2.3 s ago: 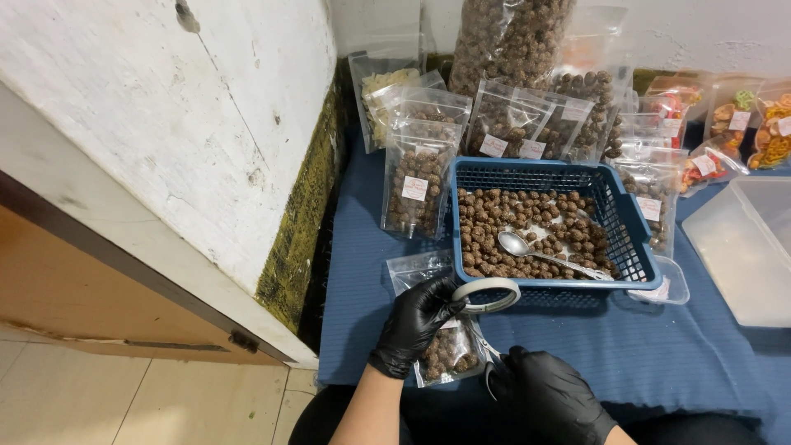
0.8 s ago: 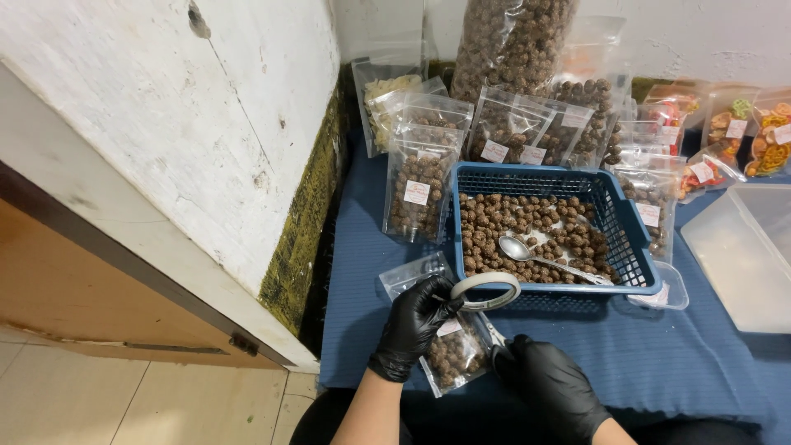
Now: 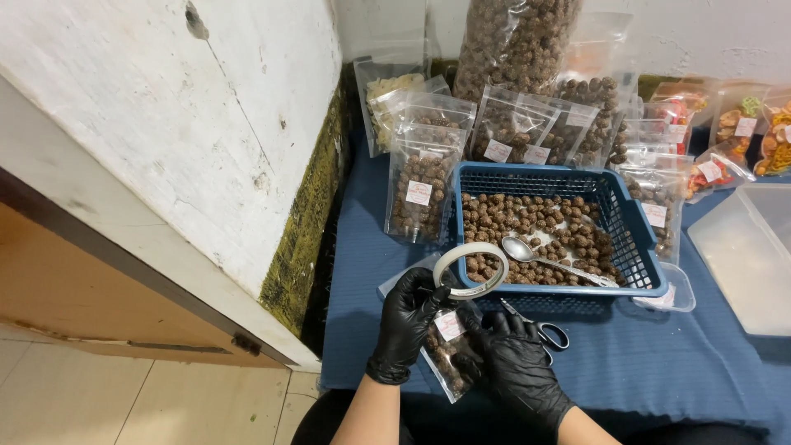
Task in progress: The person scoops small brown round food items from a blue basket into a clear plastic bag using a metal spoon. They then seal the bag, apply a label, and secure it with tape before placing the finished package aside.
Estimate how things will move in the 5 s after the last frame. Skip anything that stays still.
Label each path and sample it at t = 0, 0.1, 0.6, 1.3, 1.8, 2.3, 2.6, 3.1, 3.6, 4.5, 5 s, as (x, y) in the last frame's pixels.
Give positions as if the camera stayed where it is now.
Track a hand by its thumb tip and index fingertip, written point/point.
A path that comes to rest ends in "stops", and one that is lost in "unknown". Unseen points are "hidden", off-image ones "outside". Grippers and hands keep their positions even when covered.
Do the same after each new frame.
roll of clear tape: (471, 271) (471, 270) (481, 295) (504, 326) (504, 329) (494, 331) (527, 346) (644, 353) (658, 355) stops
labeled pouch of brown balls: (442, 336) (442, 336) (442, 336) (442, 336) (442, 336) (442, 336) (442, 336) (442, 336) (445, 325) (499, 353) (530, 369)
left hand: (446, 289)/(445, 280) (447, 290)/(445, 279) (458, 300)/(460, 284) (485, 325)/(484, 306) (485, 323)/(480, 315) (465, 304)/(467, 293) (428, 285)/(409, 308) (402, 277)/(418, 259) (405, 280)/(381, 260) (488, 347)/(461, 312) (527, 366)/(508, 344)
right hand: (462, 360)/(462, 312) (457, 359)/(466, 305) (498, 338)/(493, 312) (493, 357)/(494, 341) (488, 363)/(488, 349) (488, 360)/(487, 353) (523, 373)/(523, 361) (615, 358)/(635, 332) (480, 373)/(490, 327) (531, 382)/(527, 340) (552, 388)/(538, 369)

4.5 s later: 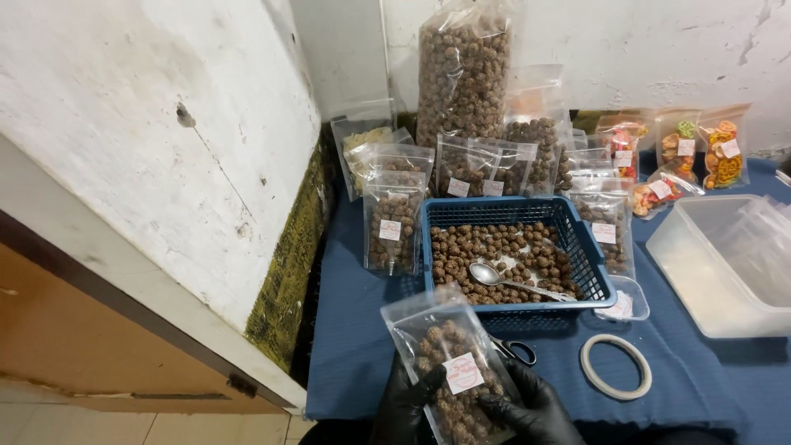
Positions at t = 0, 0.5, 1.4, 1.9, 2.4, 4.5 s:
labeled pouch of brown balls: (451, 367) (485, 382) (354, 244) (388, 234) stops
left hand: (441, 362)/(424, 334) (485, 380)/(473, 363) (352, 273)/(329, 253) (405, 278)/(360, 241) (396, 273)/(381, 243) (435, 315)/(387, 273)
right hand: (485, 393)/(485, 357) (506, 398)/(498, 384) (494, 354)/(490, 346) unknown

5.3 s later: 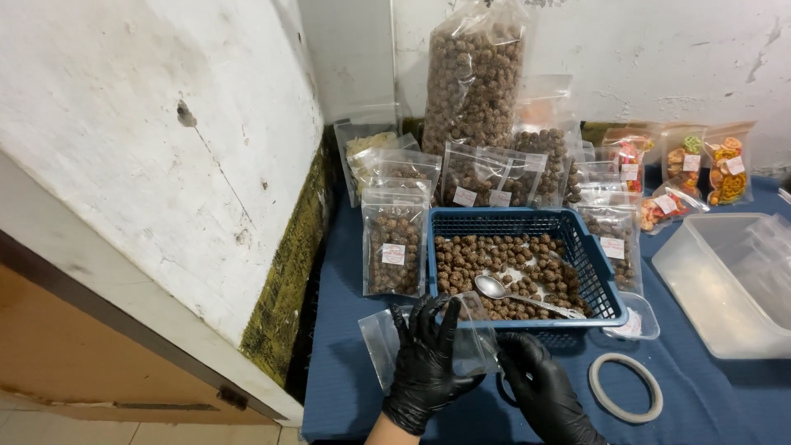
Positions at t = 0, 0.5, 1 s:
empty clear zip pouch: (428, 342) (438, 354) (454, 348)
left hand: (490, 373)/(457, 300) (495, 383)/(479, 313) (489, 383)/(465, 305)
right hand: (503, 358)/(495, 340) (498, 355)/(478, 344) (490, 375)/(481, 325)

